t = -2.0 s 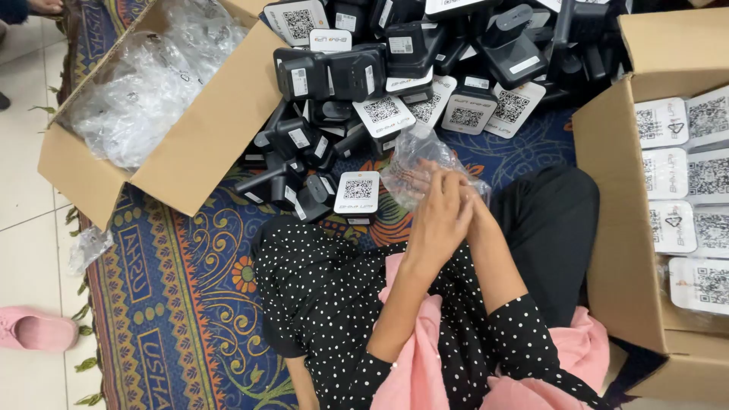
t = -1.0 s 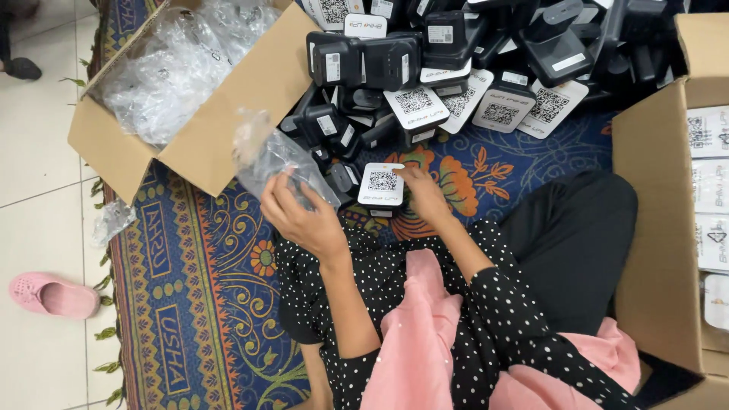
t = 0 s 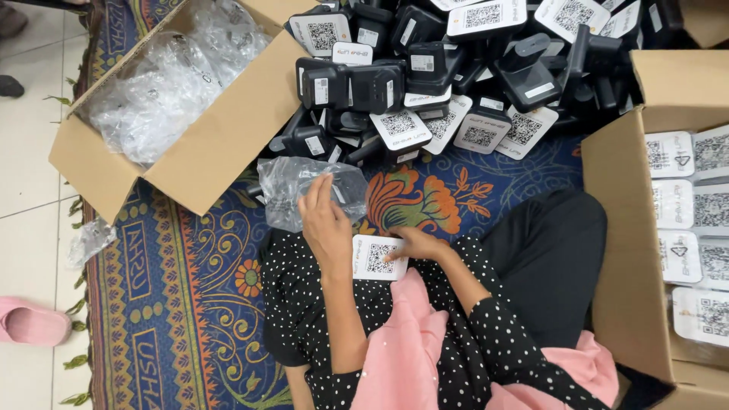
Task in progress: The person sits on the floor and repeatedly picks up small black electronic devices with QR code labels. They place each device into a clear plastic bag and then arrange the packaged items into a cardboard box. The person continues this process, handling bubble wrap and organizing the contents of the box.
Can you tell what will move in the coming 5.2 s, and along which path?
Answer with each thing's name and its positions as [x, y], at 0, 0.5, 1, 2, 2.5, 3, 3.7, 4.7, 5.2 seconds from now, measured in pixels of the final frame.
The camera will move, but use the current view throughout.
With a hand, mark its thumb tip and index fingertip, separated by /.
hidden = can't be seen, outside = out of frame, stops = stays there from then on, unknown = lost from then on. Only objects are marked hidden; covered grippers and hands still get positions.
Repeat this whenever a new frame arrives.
black device with white QR code face: [378, 257] [458, 167] [482, 201] [437, 207] [440, 199] [425, 211] [422, 214] outside [691, 327]
clear plastic bag: [310, 190] [344, 179] [447, 157] [473, 197] [443, 205] [430, 215] [426, 213] outside [691, 327]
left hand: [329, 204]/[329, 175] [355, 201]/[358, 172] [419, 180]/[436, 155] [482, 231]/[502, 195] [409, 204]/[401, 188] [423, 205]/[422, 194] [421, 209]/[411, 190] [728, 286]/outside [654, 304]/[662, 299]
right hand: [392, 269]/[385, 240] [458, 189]/[464, 163] [502, 218]/[489, 181] [451, 213]/[443, 212] [438, 207]/[452, 161] [422, 216]/[417, 179] [432, 192]/[432, 184] outside [677, 329]/[687, 323]

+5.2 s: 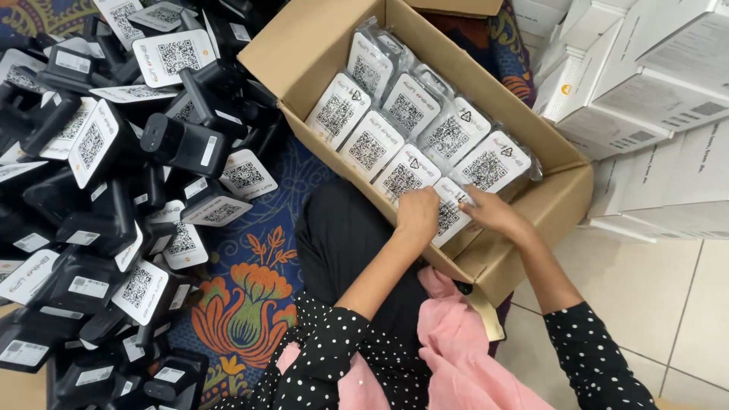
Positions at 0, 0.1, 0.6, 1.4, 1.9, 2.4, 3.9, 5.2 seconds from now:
black device with white QR code face: [450, 211] [449, 209] [395, 208] [326, 304] stops
clear plastic bag: [450, 211] [449, 209] [394, 209] [326, 314] stops
clear plastic bag: hidden hidden hidden hidden hidden outside [168, 347] [142, 369]
left hand: [426, 209]/[426, 200] [429, 206]/[431, 200] [392, 204]/[395, 173] [137, 363]/[122, 356] outside outside [89, 379]/[92, 377] outside
right hand: [456, 207]/[462, 189] [453, 202]/[466, 185] [405, 190]/[404, 157] [160, 368]/[118, 358] outside outside [167, 351]/[162, 332] [119, 394]/[103, 342]

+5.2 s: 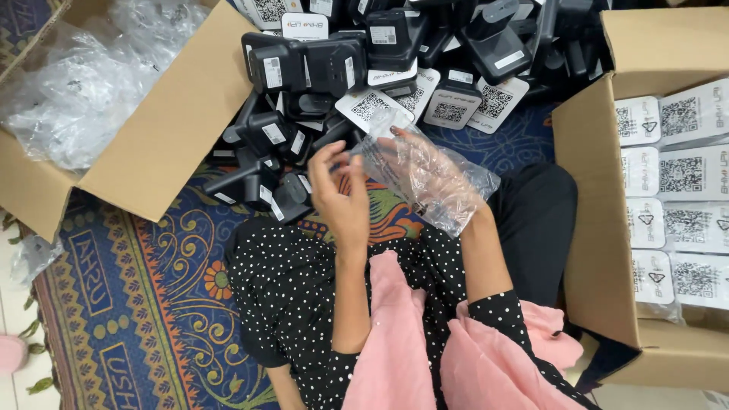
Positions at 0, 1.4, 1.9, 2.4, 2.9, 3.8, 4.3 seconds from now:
black device with white QR code face: [374, 112] [374, 112] [374, 112] [374, 112] [374, 112] [412, 163] [409, 173]
clear plastic bag: [427, 177] [381, 179] [392, 166] [382, 176] [380, 172] [355, 177] [365, 182]
left hand: [350, 158]/[333, 146] [311, 168]/[305, 170] [460, 182]/[429, 144] [442, 182]/[408, 150] [382, 185]/[388, 174] [337, 183]/[341, 164] [353, 185]/[354, 166]
right hand: [410, 178]/[397, 129] [485, 176]/[431, 136] [470, 150]/[425, 138] [475, 151]/[416, 143] [478, 157]/[425, 148] [418, 184]/[442, 146] [428, 155]/[417, 128]

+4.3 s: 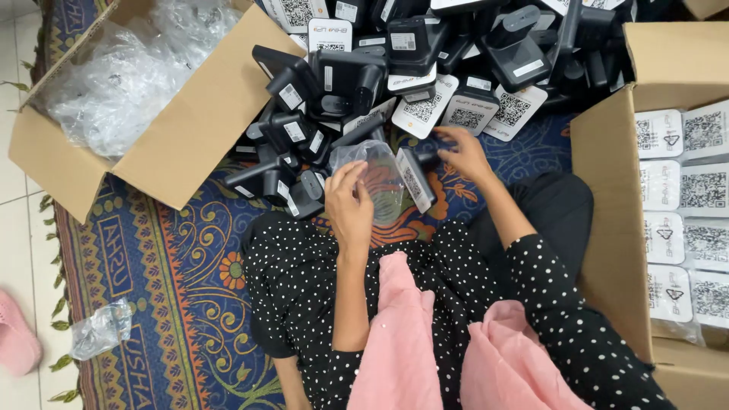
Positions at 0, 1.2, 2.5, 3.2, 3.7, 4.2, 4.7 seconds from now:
black device with white QR code face: [417, 178] [422, 186] [388, 184] [406, 185] [403, 191] [387, 170] [543, 109]
clear plastic bag: [371, 180] [378, 154] [391, 175] [406, 185] [403, 193] [389, 175] [547, 112]
left hand: [359, 182]/[362, 164] [367, 186]/[375, 155] [429, 203]/[429, 162] [394, 187]/[384, 165] [396, 201]/[400, 163] [378, 164]/[362, 162] [504, 119]/[507, 112]
right hand: [436, 160]/[427, 134] [453, 185]/[444, 181] [422, 195]/[418, 182] [408, 203]/[436, 144] [406, 179]/[406, 168] [428, 175]/[429, 176] [542, 138]/[568, 113]

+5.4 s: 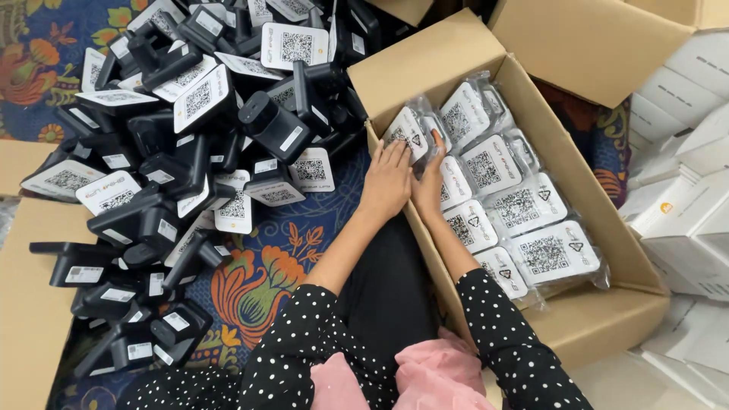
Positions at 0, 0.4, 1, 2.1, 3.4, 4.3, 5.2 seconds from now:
black device with white QR code face: [410, 134] [401, 136] [410, 139] hidden [378, 144] stops
clear plastic bag: [417, 131] [407, 131] [415, 135] hidden [384, 139] stops
clear plastic bag: hidden hidden hidden hidden [112, 230] [184, 248] [184, 220]
left hand: [409, 168]/[403, 145] [403, 169]/[399, 150] [358, 226]/[364, 194] [4, 285]/outside [72, 224]/[76, 219] [143, 201]/[176, 213] [104, 211]/[104, 208]
right hand: [409, 165]/[439, 130] [402, 168]/[434, 131] [409, 171]/[440, 133] [37, 287]/[11, 277] [134, 249]/[147, 190] [220, 244]/[202, 238] [266, 210]/[254, 214]

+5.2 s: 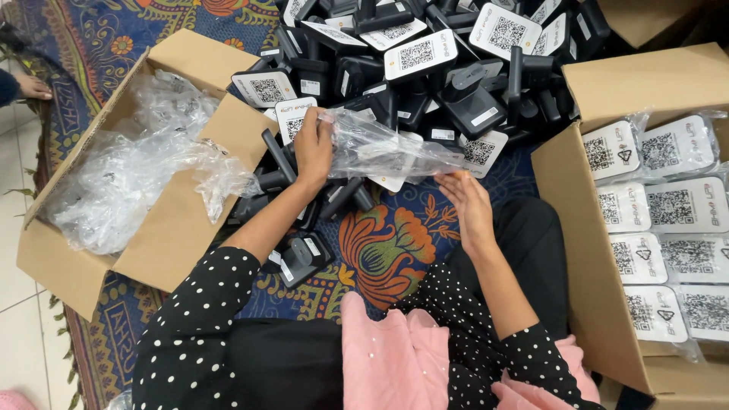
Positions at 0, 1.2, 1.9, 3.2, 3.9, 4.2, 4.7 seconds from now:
black device with white QR code face: [345, 196] [345, 196] [345, 196] [373, 214] [420, 195] [463, 173] [424, 199]
clear plastic bag: [387, 153] [405, 182] [397, 174] [325, 173] [358, 164] [388, 181] [389, 153]
left hand: [327, 119]/[326, 117] [358, 121]/[361, 128] [440, 192]/[434, 159] [297, 158]/[302, 140] [340, 139]/[351, 118] [387, 153]/[406, 134] [383, 175]/[402, 142]
right hand: [467, 172]/[446, 171] [466, 173]/[415, 150] [449, 172]/[409, 167] [385, 216]/[390, 192] [459, 192]/[448, 193] [508, 175]/[484, 166] [457, 200]/[451, 197]

